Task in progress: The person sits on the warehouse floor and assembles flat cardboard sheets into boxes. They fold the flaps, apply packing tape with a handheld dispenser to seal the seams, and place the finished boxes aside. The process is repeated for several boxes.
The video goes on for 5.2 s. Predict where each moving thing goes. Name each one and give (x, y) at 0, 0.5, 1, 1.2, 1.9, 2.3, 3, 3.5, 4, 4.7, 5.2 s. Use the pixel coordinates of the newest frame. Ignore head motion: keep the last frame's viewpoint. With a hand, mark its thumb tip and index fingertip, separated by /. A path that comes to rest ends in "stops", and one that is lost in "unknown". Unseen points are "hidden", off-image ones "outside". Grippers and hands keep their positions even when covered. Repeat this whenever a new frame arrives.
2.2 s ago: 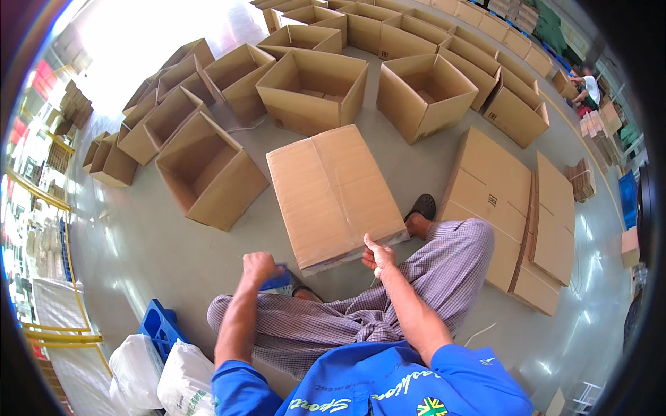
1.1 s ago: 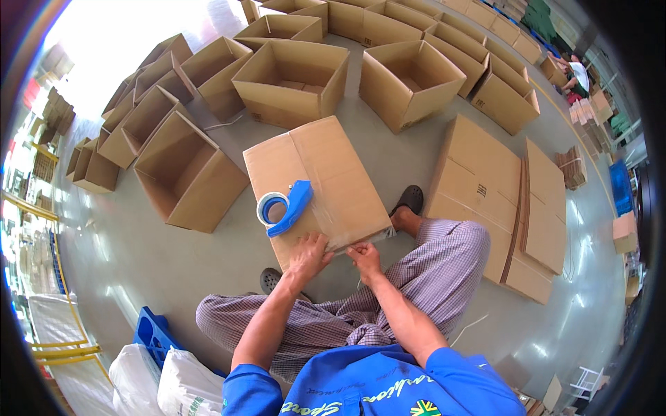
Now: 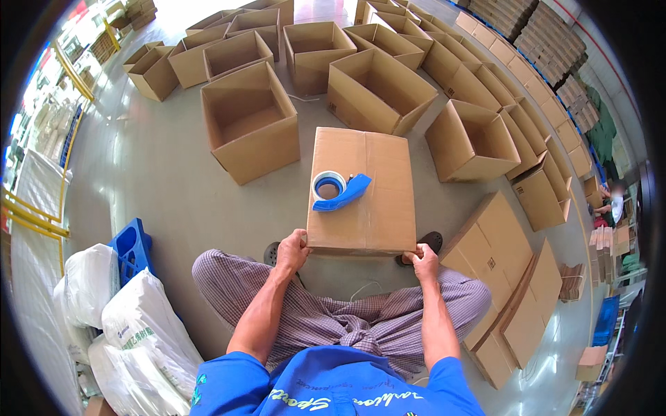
brown cardboard box: (362, 191) (361, 190) (360, 191) (361, 192) (360, 193) (360, 190) (358, 204) (359, 213) (340, 222) (312, 201) (316, 202)
blue tape dispenser with tape roll: (339, 191) (339, 191) (339, 191) (339, 191) (339, 191) (339, 191) (339, 191) (333, 197) (254, 231) (276, 178) (243, 218)
left hand: (311, 250)/(305, 234) (331, 259)/(306, 236) (318, 255)/(313, 250) (311, 257)/(303, 249) (308, 246)/(306, 240) (310, 246)/(305, 238) (340, 271)/(343, 248) (317, 215)/(317, 201) (270, 234)/(260, 235) (286, 198)/(273, 194) (263, 224)/(248, 231)
right hand: (407, 252)/(414, 247) (393, 254)/(397, 254) (403, 265)/(408, 263) (406, 255)/(415, 245) (396, 252)/(415, 241) (394, 252)/(412, 241) (381, 268)/(395, 263) (358, 273)/(364, 278) (413, 220)/(425, 219) (335, 258)/(339, 254) (379, 240)/(382, 244)

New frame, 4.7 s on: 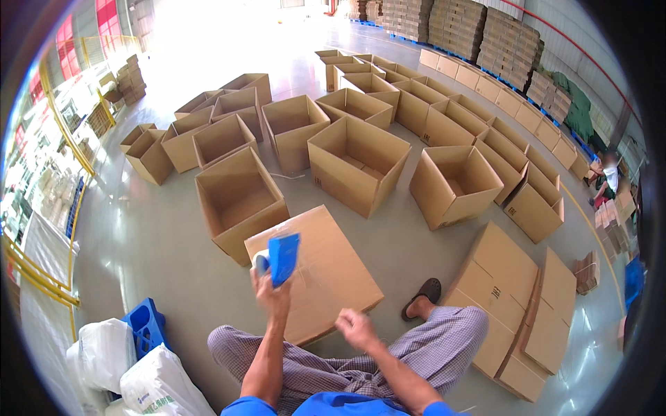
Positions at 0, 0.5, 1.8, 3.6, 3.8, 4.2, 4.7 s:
brown cardboard box: (315, 274) (320, 273) (384, 270) stops
blue tape dispenser with tape roll: (278, 259) (253, 294) (340, 308) (335, 318) (336, 318) (331, 318) (325, 316)
left hand: (289, 275)/(277, 272) (272, 298)/(259, 305) (318, 322)/(321, 314) (328, 318)/(313, 309) (331, 319)/(318, 309) (329, 318)/(319, 308) (322, 316)/(307, 307)
right hand: (341, 323)/(345, 319) (382, 300)/(388, 303) (382, 324)/(378, 313) (434, 317)/(434, 323) (428, 319)/(426, 325) (374, 348)/(373, 347) (392, 317)/(389, 325)

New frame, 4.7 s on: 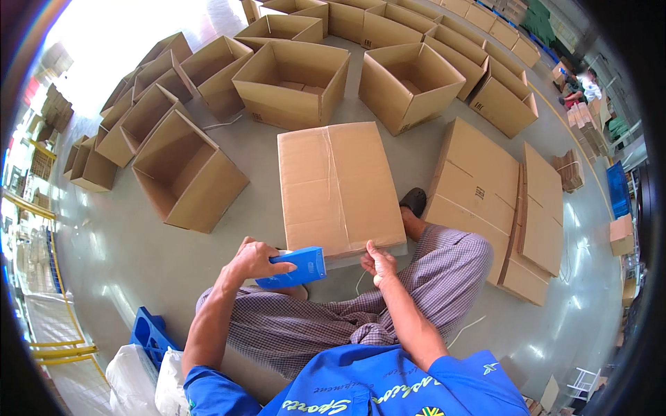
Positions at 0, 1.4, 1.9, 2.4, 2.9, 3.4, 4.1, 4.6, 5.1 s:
blue tape dispenser with tape roll: (292, 267) (308, 196) (308, 192) stops
left hand: (291, 268)/(274, 262) (307, 218)/(302, 202) (340, 257)/(340, 243) (332, 256)/(328, 241) (304, 256)/(295, 248) (323, 251)/(297, 249) (292, 240)/(298, 242) (303, 240)/(290, 254) (316, 216)/(301, 192)
right hand: (369, 242)/(369, 252) (357, 256)/(363, 251) (361, 254)/(363, 255) (365, 250)/(365, 238) (401, 238)/(407, 224) (404, 232)/(411, 233) (418, 215)/(416, 221) (407, 215)/(398, 221) (396, 220)/(401, 224)

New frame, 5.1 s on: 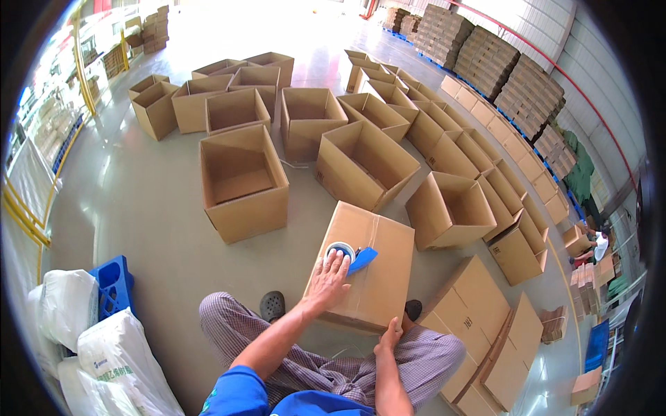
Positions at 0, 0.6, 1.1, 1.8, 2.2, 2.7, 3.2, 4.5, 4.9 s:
brown cardboard box: (362, 267) (321, 251) (324, 252) (338, 262) (324, 271) (319, 260) (285, 221) (331, 250) (331, 250)
blue tape dispenser with tape roll: (349, 258) (236, 256) (230, 262) (213, 273) (226, 271) (218, 268) (187, 265) (255, 261) (261, 250)
left hand: (342, 283)/(342, 259) (257, 269)/(246, 267) (247, 266)/(238, 266) (228, 268)/(223, 271) (242, 269)/(236, 271) (226, 268)/(224, 267) (197, 264)/(197, 265) (262, 260)/(262, 267) (268, 253)/(263, 256)
right hand: (395, 317)/(395, 323) (356, 301)/(367, 297) (337, 301)/(332, 299) (325, 301)/(325, 303) (311, 327)/(317, 324) (342, 305)/(356, 299) (286, 265)/(310, 262) (406, 357)/(406, 362) (363, 362)/(365, 360)

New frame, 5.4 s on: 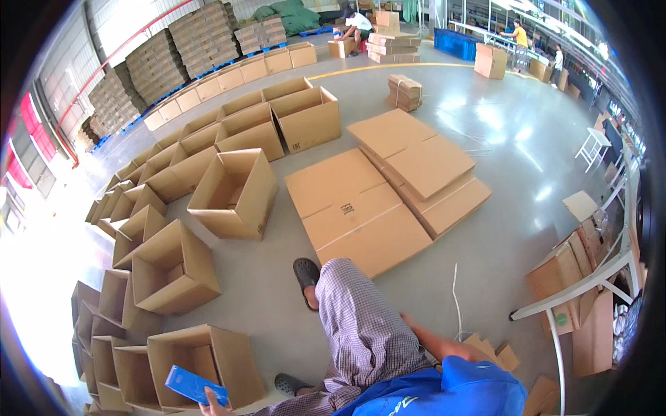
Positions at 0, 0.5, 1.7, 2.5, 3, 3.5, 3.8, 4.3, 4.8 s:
blue tape dispenser with tape roll: (196, 387) hidden hidden (362, 133) hidden hidden hidden hidden hidden
left hand: (206, 390)/(207, 389) (229, 369)/(223, 366) (203, 220)/(200, 211) (445, 123)/(433, 120) (496, 123)/(490, 124) (516, 118)/(511, 121) (534, 123)/(528, 127) (546, 120)/(542, 124) (545, 103)/(543, 108)
right hand: (384, 316)/(383, 313) (320, 284)/(324, 278) (370, 393)/(373, 395) (499, 311)/(491, 318) (441, 366)/(436, 373) (532, 248)/(526, 257) (535, 257)/(527, 271) (550, 216)/(546, 228) (563, 174)/(563, 185)

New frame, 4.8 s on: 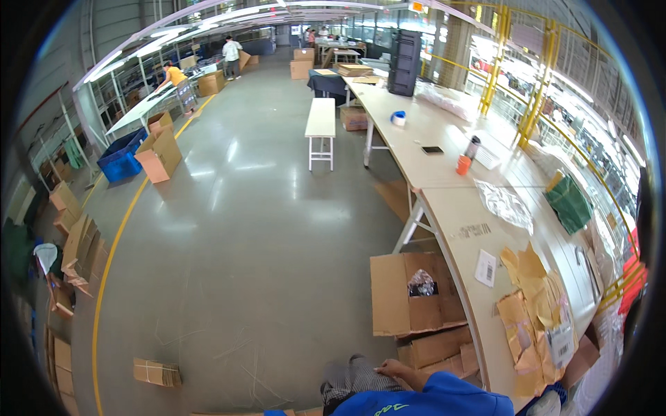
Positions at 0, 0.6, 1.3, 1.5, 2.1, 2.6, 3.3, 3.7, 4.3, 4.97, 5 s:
blue tape dispenser with tape roll: hidden hidden (264, 399) (274, 402) (246, 400) (217, 412) outside (201, 408) outside outside outside
left hand: (299, 357)/(298, 354) (256, 322)/(258, 324) (274, 387)/(275, 388) (274, 385)/(284, 390) (238, 386)/(248, 387) (208, 395)/(218, 396) (185, 404)/(195, 405) (186, 397)/(193, 393) outside (152, 415)/(155, 415) (151, 413)/(155, 414)
right hand: (376, 370)/(383, 372) (341, 337)/(341, 337) (299, 307)/(302, 311) (275, 306)/(282, 308) (227, 320)/(230, 321) (186, 340)/(191, 334) (155, 369)/(160, 369) (166, 405)/(171, 398) (146, 369)/(155, 379) (140, 367)/(148, 378) (140, 369)/(148, 380)

